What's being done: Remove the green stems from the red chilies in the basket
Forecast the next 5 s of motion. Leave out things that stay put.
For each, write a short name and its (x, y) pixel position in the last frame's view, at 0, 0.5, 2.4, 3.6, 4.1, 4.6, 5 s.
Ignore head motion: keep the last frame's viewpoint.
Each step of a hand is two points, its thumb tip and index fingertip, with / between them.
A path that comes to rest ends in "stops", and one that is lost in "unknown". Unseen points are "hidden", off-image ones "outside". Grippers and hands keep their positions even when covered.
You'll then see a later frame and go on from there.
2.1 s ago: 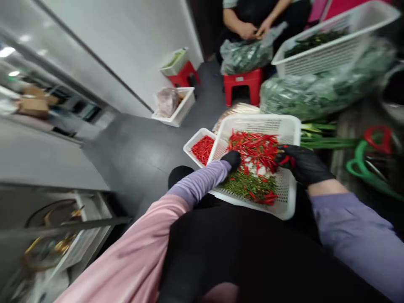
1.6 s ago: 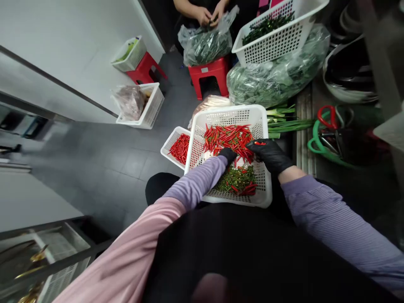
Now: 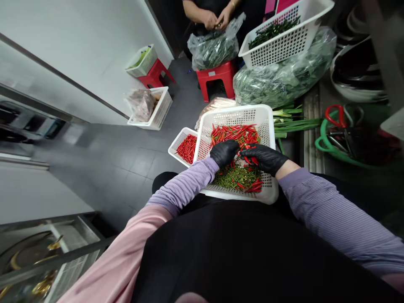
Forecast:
bunch of red chilies: (251, 160) (257, 152) (240, 163) (262, 152) (259, 152) (256, 151) (255, 159)
right hand: (238, 153)/(246, 153) (248, 144)/(249, 142) (235, 169)/(233, 167) (251, 142)/(253, 143) unknown

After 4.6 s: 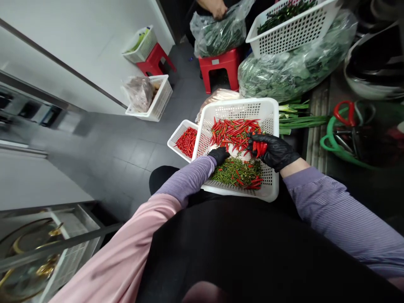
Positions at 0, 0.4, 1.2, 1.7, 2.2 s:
bunch of red chilies: (259, 148) (257, 156) (257, 149) (253, 156) (246, 166)
right hand: (251, 138)/(252, 135) (241, 146)/(249, 147) (245, 140)/(250, 143) unknown

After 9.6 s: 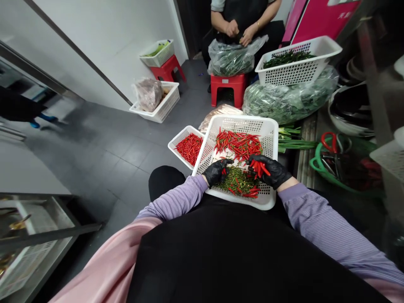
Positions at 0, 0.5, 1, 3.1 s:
bunch of red chilies: (259, 168) (245, 185) (239, 178) hidden
left hand: (230, 159)/(234, 162) (244, 165)/(249, 164) (237, 173)/(236, 174) (229, 156)/(229, 158)
right hand: (250, 159)/(250, 159) (235, 177)/(235, 174) (233, 182)/(237, 184) (260, 144)/(260, 144)

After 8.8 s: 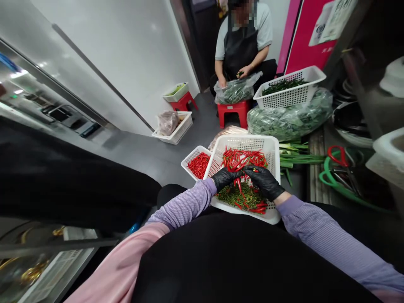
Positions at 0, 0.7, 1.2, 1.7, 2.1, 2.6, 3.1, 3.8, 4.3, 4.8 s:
bunch of red chilies: hidden hidden hidden (246, 176) (246, 179) (247, 183) (251, 180) (258, 176) (254, 176) (258, 176)
few red chilies with stems: (237, 181) (230, 183) (239, 184) (235, 178) (232, 180) hidden hidden hidden (232, 173) (230, 179)
left hand: (249, 172)/(242, 176) (236, 174)/(234, 177) (247, 173)/(240, 178) (244, 167)/(237, 173) (238, 169)/(236, 173) (244, 169)/(241, 173) (232, 169)/(232, 172) (241, 173)/(238, 178) (249, 176)/(242, 182) (237, 167)/(240, 177)
right hand: (243, 169)/(243, 169) (252, 162)/(256, 165) (249, 163)/(252, 167) (238, 176)/(241, 180) (236, 181)/(239, 183) (238, 176)/(239, 175) (240, 174)/(242, 176) (243, 172)/(249, 177) (245, 165)/(252, 173) (249, 166)/(250, 171)

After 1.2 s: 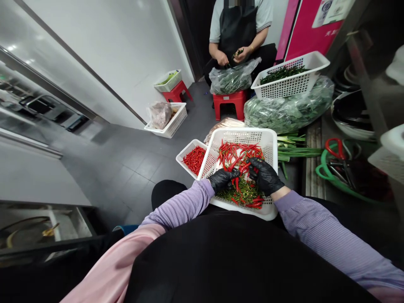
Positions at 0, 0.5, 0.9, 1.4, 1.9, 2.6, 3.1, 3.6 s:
bunch of red chilies: hidden (243, 174) (243, 176) (244, 181) (249, 177) (256, 174) (252, 173) (255, 173)
few red chilies with stems: (235, 182) (232, 176) (228, 177) hidden hidden hidden (229, 170) (226, 176)
left hand: (245, 170)/(237, 176) (241, 164)/(234, 170) (235, 166)/(233, 170) (241, 166)/(238, 170) (228, 166)/(229, 168) (238, 170)/(235, 176) (247, 174)/(239, 179) (234, 163)/(237, 174)
right hand: (247, 160)/(250, 164) (235, 173)/(238, 177) (233, 179)/(236, 180) (235, 174)/(236, 172) (237, 171)/(239, 173) (241, 169)/(247, 174) (243, 162)/(250, 170) (246, 163)/(248, 168)

